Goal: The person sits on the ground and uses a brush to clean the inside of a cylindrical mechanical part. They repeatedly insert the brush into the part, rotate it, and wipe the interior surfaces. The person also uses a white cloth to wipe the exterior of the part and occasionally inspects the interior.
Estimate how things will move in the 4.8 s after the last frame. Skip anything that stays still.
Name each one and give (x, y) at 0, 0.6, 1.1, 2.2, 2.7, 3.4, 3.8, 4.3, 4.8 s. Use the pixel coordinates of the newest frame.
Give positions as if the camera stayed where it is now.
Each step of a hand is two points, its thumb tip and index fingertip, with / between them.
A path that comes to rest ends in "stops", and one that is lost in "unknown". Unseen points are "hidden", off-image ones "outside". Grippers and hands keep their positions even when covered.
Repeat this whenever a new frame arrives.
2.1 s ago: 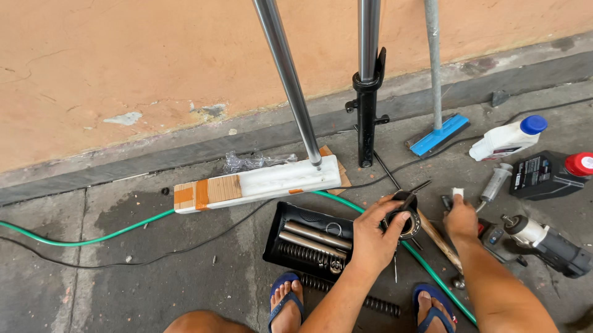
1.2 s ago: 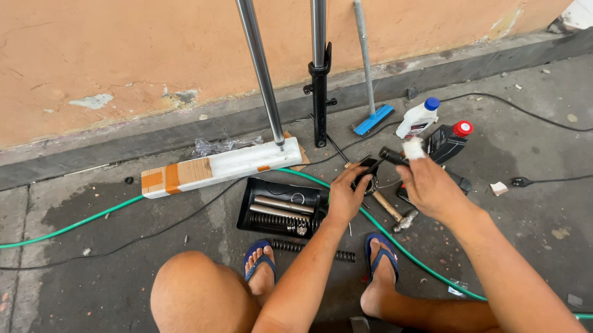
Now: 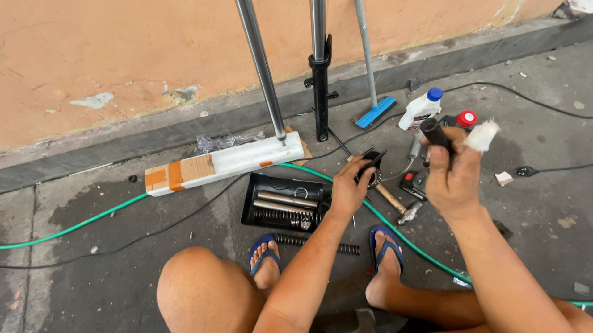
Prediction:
dark cylindrical metal socket: (437, 136) (394, 141) (396, 154) (391, 149) (392, 158) (404, 152) (412, 144) (412, 145) (421, 138)
thin black metal punch: (371, 164) (371, 164) (376, 176) (369, 173) (372, 167) (370, 168) (371, 171) (381, 167) (393, 157)
left hand: (370, 167)/(369, 159) (375, 169)/(372, 162) (380, 196)/(370, 176) (366, 179)/(370, 171) (367, 180)/(371, 174) (365, 179)/(370, 172) (367, 179)/(369, 172) (378, 196)/(366, 171) (392, 184)/(364, 168)
right hand: (435, 144)/(429, 139) (382, 143)/(399, 135) (384, 162)/(397, 151) (380, 164)/(396, 151) (394, 170)/(405, 171) (402, 169)/(409, 161) (404, 155)/(415, 143) (394, 152)/(419, 130) (402, 138)/(426, 126)

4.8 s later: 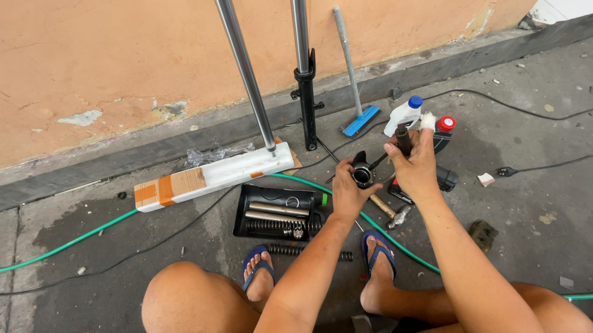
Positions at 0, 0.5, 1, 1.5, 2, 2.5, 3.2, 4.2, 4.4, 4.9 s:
black fork outer tube: (361, 176) (364, 181) (369, 181) (364, 189) (366, 186) (362, 185) (361, 191) (362, 192) (358, 188) (357, 188)
dark cylindrical metal socket: (404, 142) (413, 146) (426, 149) (428, 142) (430, 138) (423, 140) (398, 159) (392, 153) (395, 150) (413, 123)
thin black metal punch: (379, 161) (385, 165) (392, 166) (389, 159) (390, 157) (385, 158) (373, 177) (364, 177) (359, 163) (361, 165)
left hand: (381, 188)/(353, 173) (383, 186)/(348, 158) (392, 194)/(362, 165) (388, 186)/(362, 164) (389, 181)/(365, 159) (383, 184)/(360, 161) (382, 198)/(356, 172) (368, 181)/(362, 173) (359, 175)/(354, 166) (359, 176)/(356, 168)
right hand: (387, 143)/(408, 131) (396, 150)/(423, 123) (407, 151)/(433, 132) (407, 142)/(444, 116) (409, 141)/(442, 118) (401, 141)/(429, 128) (381, 162)/(401, 149) (377, 161)/(392, 152) (395, 157)/(400, 154) (413, 136)/(412, 135)

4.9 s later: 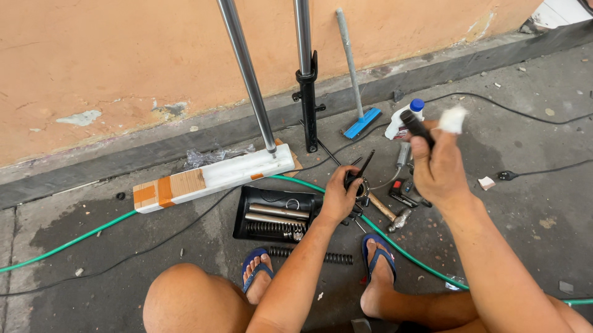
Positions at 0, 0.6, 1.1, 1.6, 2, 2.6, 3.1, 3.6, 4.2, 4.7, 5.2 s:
black fork outer tube: (359, 191) (357, 191) (357, 191) (357, 190) (357, 193) (355, 178) (356, 184) (354, 184) stops
dark cylindrical metal socket: (417, 128) (379, 154) (424, 119) (402, 145) (380, 154) (419, 150) (390, 168) (385, 168) (397, 159) (384, 169) (438, 147)
thin black metal punch: (362, 168) (360, 172) (361, 170) (360, 168) (356, 174) (382, 168) (368, 181) (365, 182) (365, 177) stops
left hand: (361, 179)/(357, 171) (360, 179)/(357, 171) (358, 177)/(356, 170) (358, 176)/(355, 168) (360, 177)/(356, 169) (369, 192)/(347, 153) (370, 198)/(366, 179) (363, 190)/(364, 181) (363, 187)/(365, 180) (361, 185)/(364, 180) (358, 184)/(363, 178)
right hand: (417, 141)/(415, 139) (380, 166)/(391, 162) (422, 137)/(443, 104) (392, 156)/(409, 140) (360, 161)/(382, 135) (391, 149)/(416, 141) (367, 172)/(390, 159) (363, 176)/(387, 161) (393, 173)/(398, 175) (385, 181)/(395, 173) (440, 157)/(461, 126)

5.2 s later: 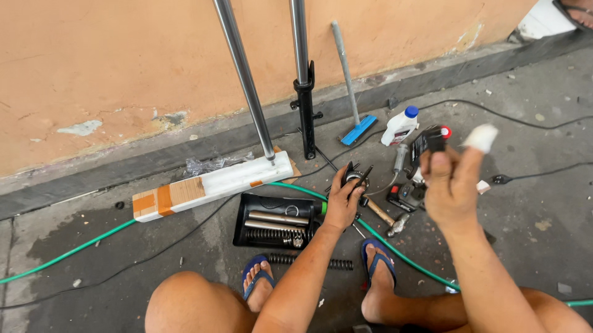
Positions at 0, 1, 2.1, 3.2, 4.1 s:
black fork outer tube: (353, 183) (354, 189) (346, 102) (327, 108) (322, 110)
dark cylindrical metal socket: (436, 148) (399, 175) (442, 90) (379, 110) (387, 110)
thin black metal punch: (361, 179) (369, 181) (408, 111) (355, 154) (365, 150)
left hand: (359, 187)/(363, 181) (370, 206)/(360, 180) (372, 123)/(348, 91) (336, 123)/(327, 91) (328, 113)/(333, 95)
right hand: (439, 158)/(457, 128) (375, 170)/(401, 161) (409, 73)/(435, 56) (354, 112)/(371, 104) (354, 118)/(364, 96)

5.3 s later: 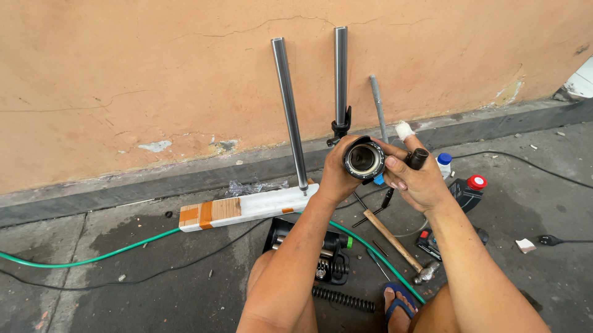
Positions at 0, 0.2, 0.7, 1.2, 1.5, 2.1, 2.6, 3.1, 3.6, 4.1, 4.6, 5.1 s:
black fork outer tube: (363, 158) (363, 159) (364, 153) (365, 154) (364, 156) (363, 170) (364, 172) (377, 172) (393, 202) (378, 209) (380, 206) (385, 207)
dark cylindrical metal socket: (416, 159) (416, 159) (414, 155) (416, 154) (416, 154) (416, 156) (423, 160) (429, 161) (420, 183) (395, 194) (422, 177) (418, 175)
thin black metal punch: (390, 191) (390, 192) (391, 190) (395, 191) (396, 191) (397, 190) (402, 189) (422, 202) (422, 220) (404, 224) (402, 206) (388, 196)
left hand: (380, 165)/(369, 141) (377, 165)/(366, 140) (386, 166)/(370, 144) (388, 167)/(373, 149) (388, 166)/(371, 149) (384, 176)/(378, 159) (385, 190)/(382, 156) (408, 180)/(389, 159) (409, 208)/(387, 187) (394, 216)/(373, 198) (391, 213)/(380, 186) (396, 204)/(386, 192)
right hand: (388, 159)/(392, 127) (387, 159)/(391, 128) (388, 151)/(390, 132) (389, 148)/(394, 131) (389, 149)/(395, 131) (385, 154)/(395, 133) (388, 164)/(398, 126) (399, 164)/(406, 146) (402, 189)/(408, 187) (388, 197)/(393, 192) (403, 180)/(411, 174) (399, 176)/(418, 155)

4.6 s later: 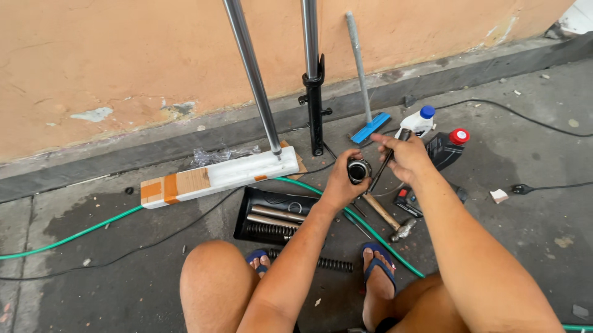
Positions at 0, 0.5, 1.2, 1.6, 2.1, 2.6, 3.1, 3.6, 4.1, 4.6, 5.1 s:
dark cylindrical metal socket: (403, 138) (399, 137) (384, 139) (411, 136) (391, 145) (379, 138) (377, 136) (392, 131) (437, 119) (393, 142) (440, 102)
thin black metal punch: (381, 171) (365, 162) (360, 161) (366, 160) (364, 158) (363, 162) (362, 164) (370, 158) stops
left hand: (369, 180)/(357, 151) (375, 170)/(364, 157) (368, 163)/(360, 159) (369, 165)/(361, 161) (368, 162)/(361, 160) (374, 167)/(364, 162) stops
right hand: (383, 142)/(391, 135) (378, 139)/(400, 113) (365, 143)/(375, 132) (405, 137)/(413, 133) (396, 155)/(401, 154) (377, 143)/(379, 141) (372, 141)/(377, 138) (390, 145)/(396, 143) (437, 132)/(432, 134) (398, 150)/(406, 152) (449, 118)/(455, 99)

